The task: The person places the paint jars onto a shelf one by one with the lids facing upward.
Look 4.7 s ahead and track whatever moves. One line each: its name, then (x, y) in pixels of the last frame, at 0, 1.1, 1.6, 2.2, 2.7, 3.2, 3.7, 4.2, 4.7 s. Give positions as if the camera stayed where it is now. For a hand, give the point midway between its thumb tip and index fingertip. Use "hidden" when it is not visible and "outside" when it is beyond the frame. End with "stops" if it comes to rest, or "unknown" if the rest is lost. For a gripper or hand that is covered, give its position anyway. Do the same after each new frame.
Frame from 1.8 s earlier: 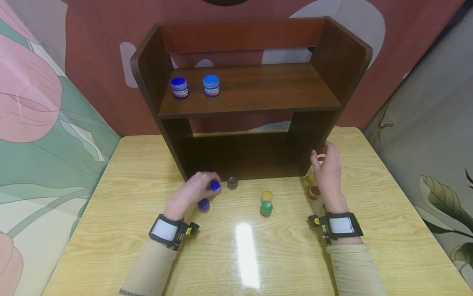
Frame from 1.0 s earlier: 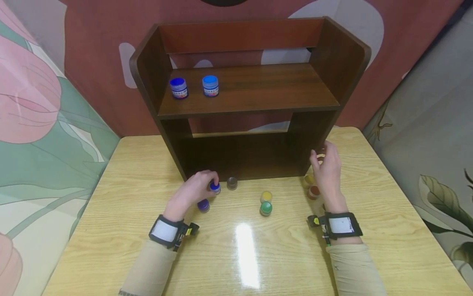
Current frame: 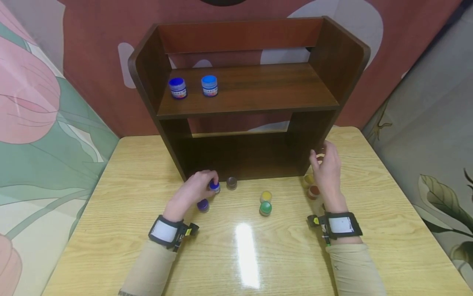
dark blue paint jar: (214, 187) (214, 176) (215, 170) (217, 166) (218, 163) (220, 157) (222, 148) (223, 138) (227, 132)
left hand: (219, 189) (218, 178) (220, 174) (221, 169) (222, 166) (224, 159) (226, 150) (226, 141) (230, 136)

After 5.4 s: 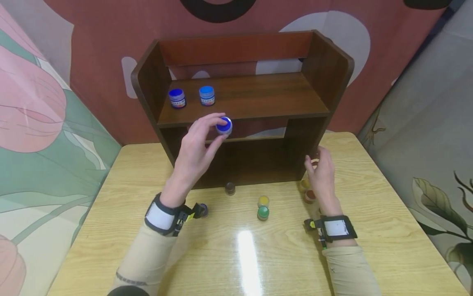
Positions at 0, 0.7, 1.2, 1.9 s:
dark blue paint jar: (224, 127) (230, 112) (237, 103) (241, 97)
left hand: (227, 129) (234, 115) (241, 105) (244, 97)

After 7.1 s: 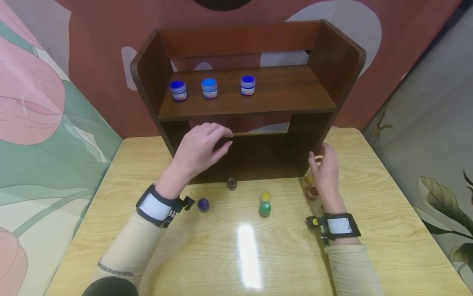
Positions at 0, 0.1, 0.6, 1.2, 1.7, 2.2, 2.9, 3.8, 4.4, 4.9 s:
purple paint jar: (203, 205) (203, 205) (203, 205) (203, 205) (204, 205) (205, 204) (210, 190) stops
left hand: (233, 139) (231, 145) (223, 175) (214, 204) (207, 207) (209, 208) (217, 192) stops

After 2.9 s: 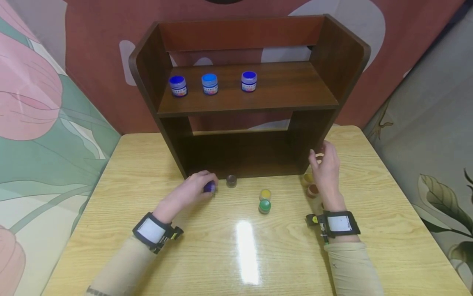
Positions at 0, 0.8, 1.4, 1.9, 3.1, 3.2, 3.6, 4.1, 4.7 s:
purple paint jar: (210, 187) (212, 185) (212, 186) (212, 188) (212, 188) (213, 188) (213, 187) (214, 183) (216, 177)
left hand: (217, 190) (218, 186) (217, 187) (218, 187) (215, 189) (215, 189) (216, 188) (218, 185) (221, 179)

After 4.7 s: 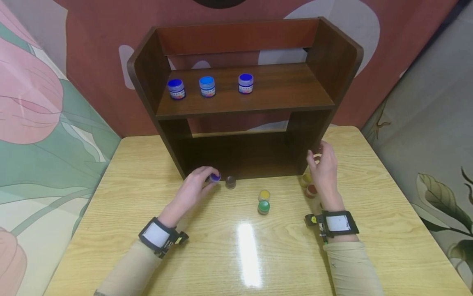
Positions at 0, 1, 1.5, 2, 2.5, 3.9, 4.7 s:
purple paint jar: (214, 178) (220, 165) (220, 164) (219, 158) (233, 141) (258, 109) hidden
left hand: (219, 180) (225, 169) (224, 167) (224, 161) (237, 144) (262, 112) unknown

